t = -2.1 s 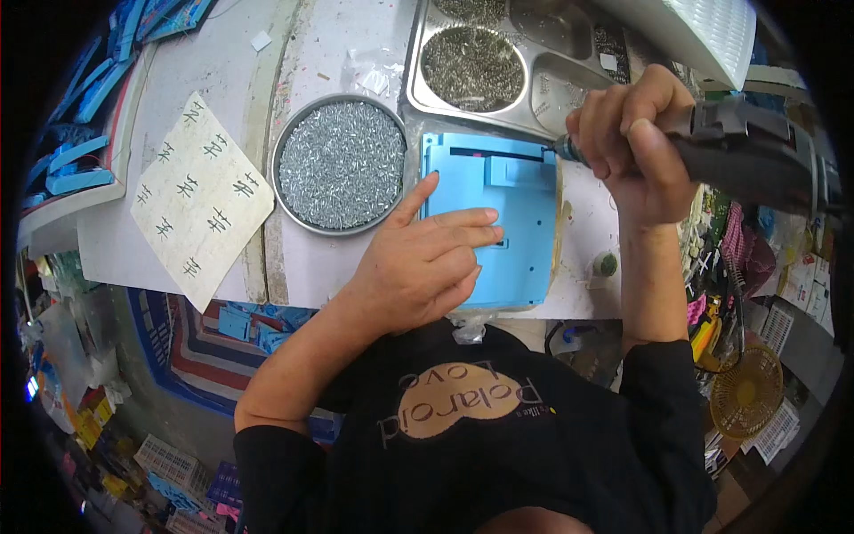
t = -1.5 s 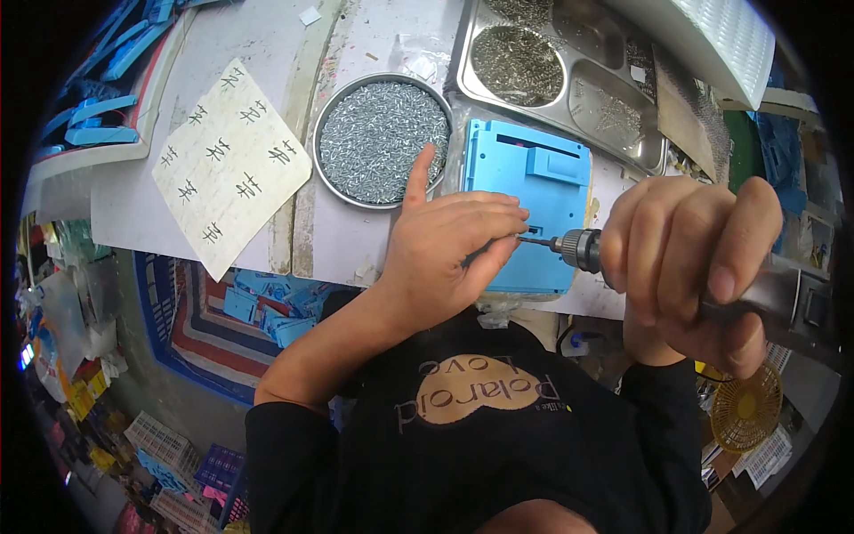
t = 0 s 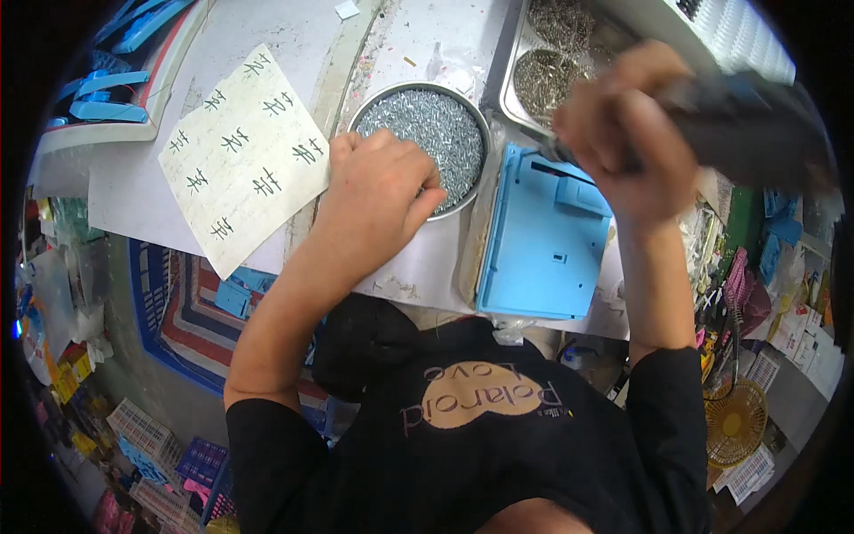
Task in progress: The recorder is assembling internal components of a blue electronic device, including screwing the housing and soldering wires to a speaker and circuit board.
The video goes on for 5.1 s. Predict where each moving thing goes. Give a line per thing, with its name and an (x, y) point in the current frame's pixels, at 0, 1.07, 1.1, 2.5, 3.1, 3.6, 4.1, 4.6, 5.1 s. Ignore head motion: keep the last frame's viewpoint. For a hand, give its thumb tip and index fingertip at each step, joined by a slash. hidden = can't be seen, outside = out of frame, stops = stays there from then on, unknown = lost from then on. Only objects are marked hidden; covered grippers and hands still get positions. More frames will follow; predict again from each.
gray electric screwdriver: (707, 133) (714, 318) (714, 321) (644, 410) (653, 413) (666, 421) (641, 411) (740, 360) (735, 271)
left hand: (434, 192)/(427, 186) (486, 277)/(489, 269) (487, 282)/(487, 274) (423, 274)/(454, 221) (489, 324)/(485, 304) (490, 325)/(489, 321) (441, 308)/(471, 241) (560, 258)/(590, 237) (542, 264)/(565, 239)
right hand: (639, 106)/(615, 101) (711, 404)/(678, 336) (705, 401)/(672, 333) (514, 403)/(539, 368) (590, 464)/(587, 402) (625, 494)/(623, 440) (528, 422)/(547, 376) (760, 386)/(752, 347) (713, 262)/(698, 250)

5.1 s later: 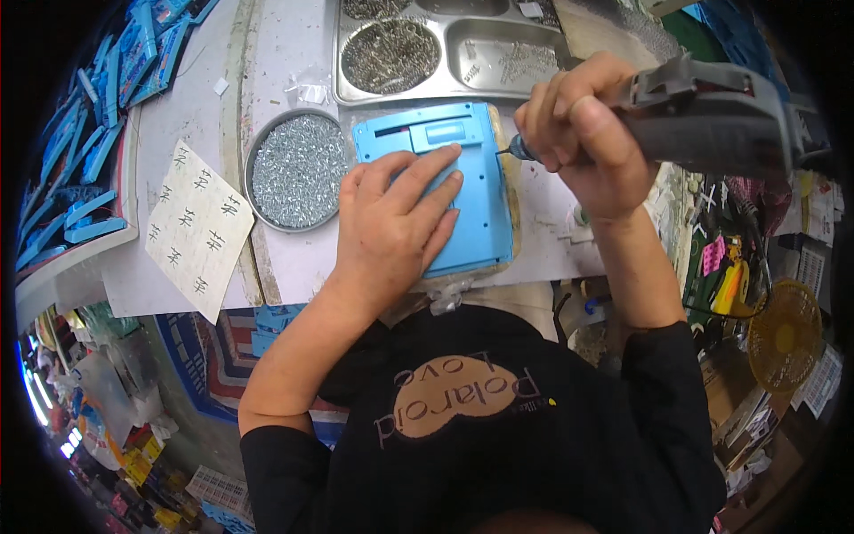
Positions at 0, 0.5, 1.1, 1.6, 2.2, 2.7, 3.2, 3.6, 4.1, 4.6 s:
gray electric screwdriver: (674, 127) (713, 229) (699, 103) (689, 34) hidden hidden hidden hidden hidden hidden
closed blue plastic device: (438, 187) (433, 194) (298, 369) hidden hidden hidden hidden hidden hidden hidden
open blue housing with circuit board: hidden hidden hidden hidden (75, 102) (419, 194) (446, 191) (431, 192) stops
left hand: (446, 220)/(454, 187) (429, 158)/(413, 120) (290, 383)/(291, 396) (164, 55)/(140, 71) (88, 95)/(87, 106) (324, 96)/(336, 113) (475, 286)/(463, 259) (442, 279)/(436, 269) (462, 297)/(469, 287) (409, 315)/(397, 318)
right hand: (579, 117)/(563, 115) (679, 266)/(643, 207) (687, 76)/(664, 69) (663, 80)/(675, 9) (608, 158)/(625, 83) (445, 67)/(397, 119) (519, 153)/(507, 136) (505, 266)/(519, 213) (515, 280)/(509, 247) (419, 296)/(403, 264)

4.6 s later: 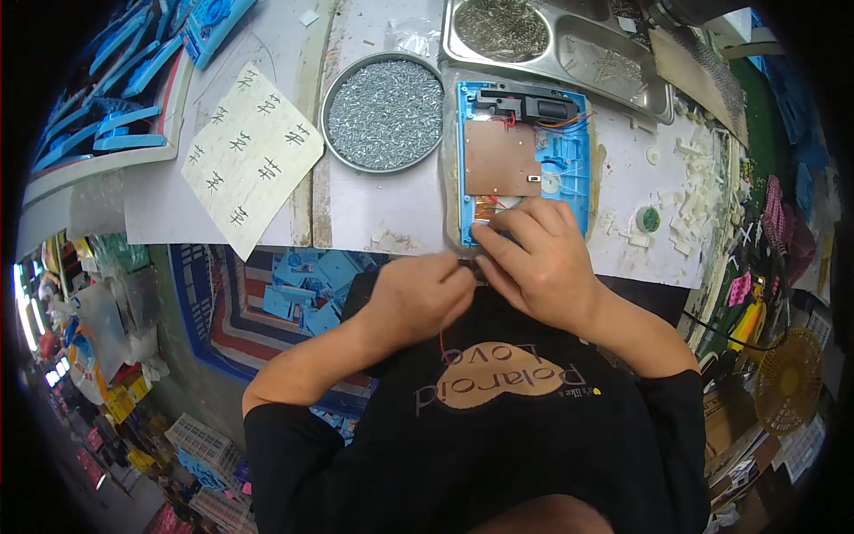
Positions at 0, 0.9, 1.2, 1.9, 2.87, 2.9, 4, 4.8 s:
small round black speaker: hidden hidden outside (551, 214) stops
white plastic latch piece: hidden hidden hidden hidden (721, 193) (723, 197) (627, 249) (660, 239)
small metal spring: hidden hidden hidden hidden hidden hidden (588, 237) (625, 223)
left hand: (467, 284)/(455, 284) (464, 261)/(467, 248) (467, 260)/(469, 245) (460, 255)/(467, 235) (560, 66)/(555, 54) (559, 63)/(555, 52) (561, 196)/(556, 183) (557, 203)/(556, 190)

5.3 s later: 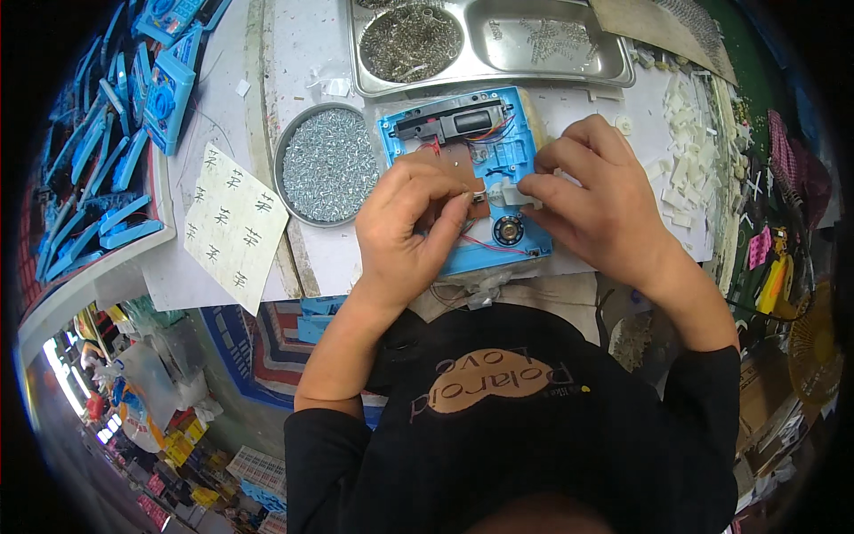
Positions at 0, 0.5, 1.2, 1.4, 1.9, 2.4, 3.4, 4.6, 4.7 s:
small silver motor: hidden hidden (683, 76) (684, 78) (658, 125) (699, 246) (683, 193) (637, 197) (637, 197)
left hand: (462, 198)/(457, 192) (470, 193)/(463, 191) (450, 196)/(445, 195) (447, 197)/(441, 197) (651, 144)/(615, 128) (699, 155)/(667, 157) outside (608, 227)/(616, 211) (594, 241)/(604, 226)
right hand: (541, 209)/(538, 186) (519, 212)/(515, 189) (684, 78)/(685, 70) (681, 83)/(688, 71) (669, 151)/(684, 131) (697, 258)/(724, 248) (677, 213)/(686, 176) (640, 208)/(638, 177) (640, 206)/(638, 176)

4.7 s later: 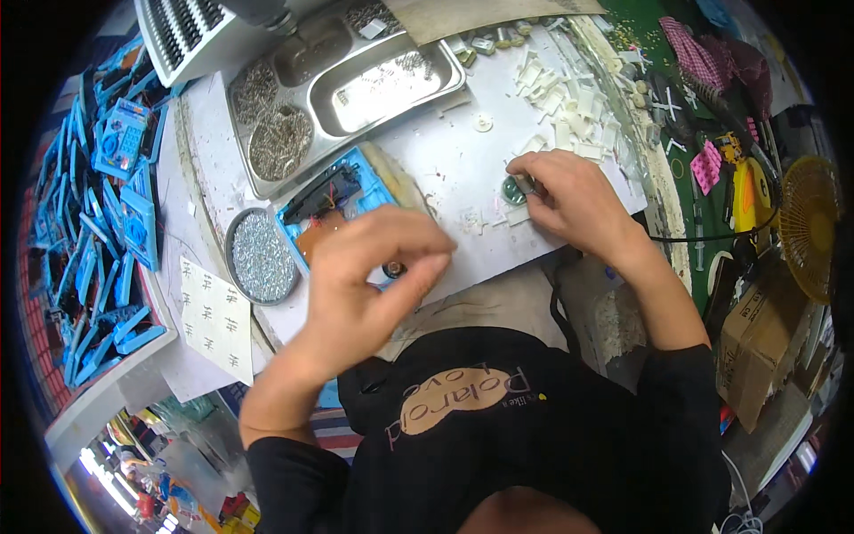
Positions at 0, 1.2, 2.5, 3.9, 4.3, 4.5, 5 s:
small silver motor: (523, 183) (420, 273) (428, 252) hidden hidden hidden (359, 203)
left hand: (434, 254)/(438, 237) (416, 285)/(399, 277) (357, 218)/(335, 198) (336, 253)/(325, 245) (291, 253)/(276, 246) (336, 239)/(317, 208) (352, 211)/(347, 202)
right hand: (530, 190)/(513, 163) (442, 280)/(415, 259) (443, 262)/(423, 250) (355, 228)/(341, 219) (372, 202)/(362, 195) (376, 199)/(371, 188) (375, 201)/(374, 190)

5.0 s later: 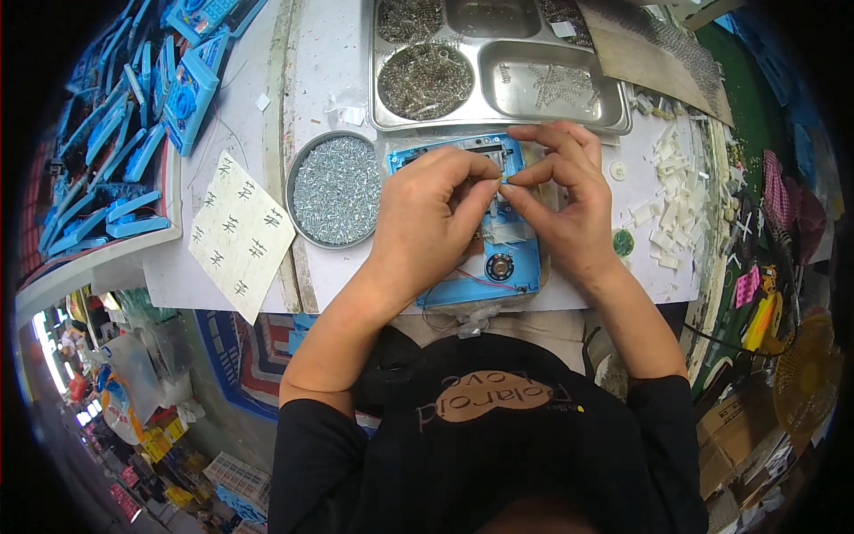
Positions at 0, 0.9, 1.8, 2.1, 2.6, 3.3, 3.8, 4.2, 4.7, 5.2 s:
black soldering iron: hidden (775, 326) (617, 268) (615, 273) (616, 271) (635, 264) (634, 266) (622, 261) (607, 259) (589, 272)
left hand: (491, 192)/(490, 180) (493, 205)/(493, 194) (499, 210)/(503, 196) (499, 208)/(504, 193) (499, 208)/(503, 195) (495, 207)/(503, 193) (494, 210)/(498, 197) (495, 197)/(505, 184) (493, 197)/(502, 189) (497, 195)/(497, 197)
right hand: (512, 192)/(523, 183) (776, 321)/(777, 310) (582, 263)/(599, 240) (581, 266)/(593, 245) (581, 263)/(594, 244) (607, 262)/(626, 240) (604, 263)/(623, 241) (587, 251)/(605, 232) (574, 250)/(591, 233) (573, 275)/(570, 252)

